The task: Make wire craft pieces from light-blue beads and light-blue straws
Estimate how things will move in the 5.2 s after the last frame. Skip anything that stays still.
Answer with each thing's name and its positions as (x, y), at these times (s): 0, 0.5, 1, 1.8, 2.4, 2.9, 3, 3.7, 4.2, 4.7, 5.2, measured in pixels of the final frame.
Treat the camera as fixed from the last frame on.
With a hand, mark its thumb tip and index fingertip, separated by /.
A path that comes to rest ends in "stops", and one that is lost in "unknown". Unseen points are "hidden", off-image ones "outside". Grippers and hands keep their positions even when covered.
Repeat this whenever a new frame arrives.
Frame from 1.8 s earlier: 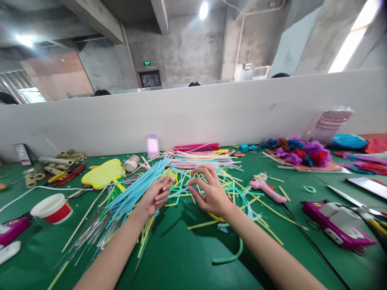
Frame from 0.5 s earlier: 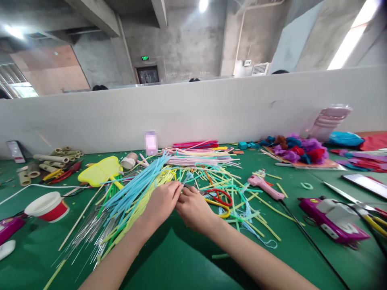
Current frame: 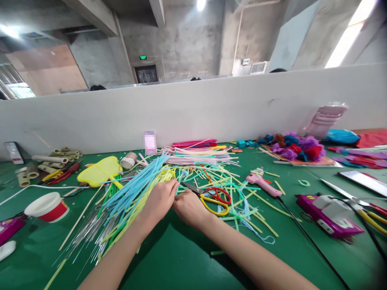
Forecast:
wire hoop with stem and blue knots: (162, 198) (162, 196) (165, 196) (167, 197) (171, 201) (172, 200) (172, 200) (174, 203) (175, 203) (169, 192) (173, 168)
light-blue pipe cleaner: (177, 191) (177, 192) (180, 182) (211, 184) (204, 204) (218, 193) (221, 190) (223, 196) (211, 181) (229, 186) (146, 71)
left hand: (178, 184)/(178, 192) (165, 177)/(165, 182) (168, 176)/(170, 174) (170, 178)/(173, 179) (178, 183)/(179, 185) (180, 184)/(181, 188) (181, 183)/(180, 188) (183, 187)/(182, 191) (185, 190)/(183, 195) (179, 171)/(180, 174) (180, 134)/(184, 143)
right hand: (176, 205)/(176, 209) (181, 200)/(175, 200) (189, 190)/(186, 188) (198, 177)/(199, 185) (188, 185)/(189, 189) (192, 179)/(193, 185) (190, 182)/(192, 185) (188, 186)/(190, 188) (191, 187)/(192, 192) (192, 188)/(188, 184) (205, 117)/(197, 124)

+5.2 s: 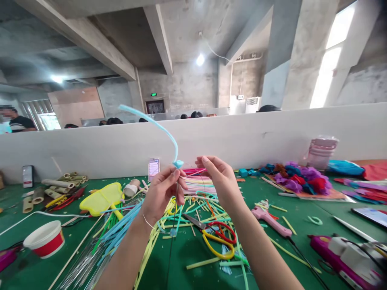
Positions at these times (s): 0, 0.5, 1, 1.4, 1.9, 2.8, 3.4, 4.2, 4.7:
wire hoop with stem and blue knots: (175, 200) (174, 206) (174, 208) (174, 208) (169, 208) (165, 202) (171, 204) (180, 212) (186, 216)
light-blue pipe cleaner: (158, 126) (190, 140) (182, 135) (171, 135) (173, 132) (167, 135) (178, 136) (194, 141) (192, 143)
scissors with red and yellow handles: (209, 232) (209, 232) (209, 232) (209, 232) (209, 232) (217, 204) (218, 204) (214, 204) (218, 201)
left hand: (181, 170)/(184, 177) (187, 181)/(188, 188) (186, 182)/(187, 189) (184, 182)/(186, 190) (180, 179)/(183, 178) (176, 175)/(178, 172) (183, 179)/(183, 174) (193, 184)/(193, 181) (199, 189)/(198, 185)
right hand: (201, 156)/(196, 160) (186, 170)/(187, 183) (186, 175)/(185, 182) (191, 169)/(188, 182) (192, 171)/(188, 173) (209, 208)/(213, 198) (207, 204)/(212, 205) (214, 212)/(219, 206) (216, 209)/(221, 204)

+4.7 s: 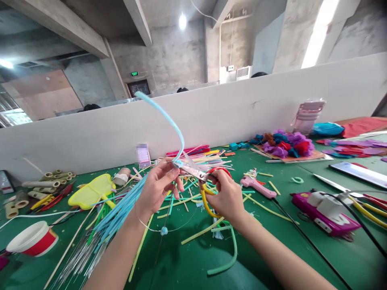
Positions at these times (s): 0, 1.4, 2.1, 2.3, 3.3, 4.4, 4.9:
wire hoop with stem and blue knots: (169, 199) (161, 194) (159, 193) (159, 193) (148, 190) (148, 193) (150, 194)
light-blue pipe cleaner: (168, 118) (161, 123) (154, 123) (152, 120) (149, 117) (130, 103) (130, 103)
scissors with red and yellow handles: (204, 178) (199, 169) (198, 169) (199, 169) (185, 202) stops
left hand: (181, 169)/(181, 165) (171, 163)/(171, 163) (169, 162)/(168, 162) (168, 162)/(167, 161) (160, 163)/(162, 157) (161, 161)/(160, 158) (163, 164)/(161, 161)
right hand: (204, 186)/(209, 180) (204, 172)/(208, 168) (193, 174)/(207, 168) (194, 173)/(206, 167) (177, 156)/(177, 171) (166, 154)/(166, 163) (166, 160)/(169, 164)

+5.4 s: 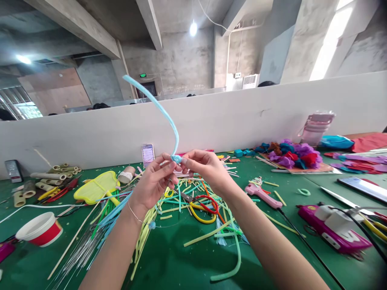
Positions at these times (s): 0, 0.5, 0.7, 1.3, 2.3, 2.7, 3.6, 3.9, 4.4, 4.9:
wire hoop with stem and blue knots: (163, 193) (149, 183) (145, 182) (137, 183) (122, 172) (131, 180) (143, 182) (144, 182) (149, 182) (144, 185)
light-blue pipe cleaner: (161, 109) (147, 103) (181, 122) (136, 100) (145, 106) (167, 104) (189, 112) (186, 113) (185, 123) (172, 150)
scissors with red and yellow handles: (197, 205) (199, 207) (195, 205) (200, 160) (194, 162) (191, 160) (188, 161) (188, 162) (189, 165) (193, 170)
left hand: (177, 163)/(173, 161) (160, 152)/(157, 145) (156, 151)/(155, 145) (149, 149)/(150, 143) (138, 150)/(140, 143) (155, 155)/(155, 148) (169, 158)/(168, 155) (170, 157)/(168, 155) (174, 159)/(172, 156) (170, 163)/(169, 160)
right hand: (181, 158)/(180, 164) (204, 215)/(193, 193) (197, 210)/(191, 199) (191, 175)/(197, 156) (191, 166)/(193, 159) (191, 169)/(191, 156) (185, 168)/(188, 160) (185, 166)/(187, 161) (186, 167)/(189, 165) (187, 174)/(195, 174)

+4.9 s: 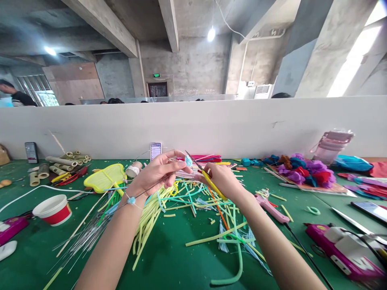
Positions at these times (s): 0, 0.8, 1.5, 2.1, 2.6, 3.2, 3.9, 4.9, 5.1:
wire hoop with stem and blue knots: (160, 180) (163, 189) (165, 142) (159, 155) (163, 160) (159, 161) (158, 162) (160, 161) (160, 159)
light-blue pipe cleaner: (191, 151) (162, 201) stops
scissors with red and yellow handles: (203, 172) (209, 213) stops
left hand: (186, 163)/(185, 159) (194, 176)/(190, 174) (193, 166)/(192, 162) (190, 162)/(188, 170) (193, 169)/(190, 178) (196, 173)/(192, 179) (196, 177)/(191, 184) (194, 176)/(188, 183) (189, 166)/(188, 176)
right hand: (197, 176)/(204, 177) (196, 179)/(196, 175) (202, 163)/(203, 167) (201, 160)/(196, 166) (202, 165)/(200, 168) (198, 168)/(198, 172) (198, 173)/(198, 176) (194, 176)/(197, 176) (195, 168)/(195, 171)

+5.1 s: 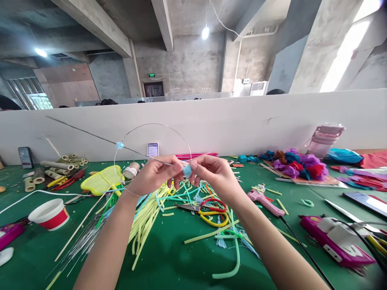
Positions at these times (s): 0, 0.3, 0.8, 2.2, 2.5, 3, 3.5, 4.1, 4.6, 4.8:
wire hoop with stem and blue knots: (154, 159) (152, 156) (168, 176) (188, 186) (186, 190) (191, 212) (190, 200) (189, 213) (189, 189) (188, 190)
left hand: (183, 164)/(183, 175) (176, 154)/(177, 162) (181, 161)/(185, 162) (179, 157)/(179, 156) (181, 157)/(182, 161) (182, 158)/(184, 166) (187, 159)/(187, 168) (186, 160)/(186, 168) (179, 151)/(184, 158) (180, 154)/(183, 160)
right hand: (189, 167)/(189, 170) (192, 154)/(185, 166) (197, 156)/(192, 160) (194, 155)/(191, 165) (188, 160)/(188, 164) (191, 160)/(191, 166) (190, 157)/(189, 168) (189, 161)/(192, 170) (191, 155)/(190, 163) (192, 156)/(190, 165)

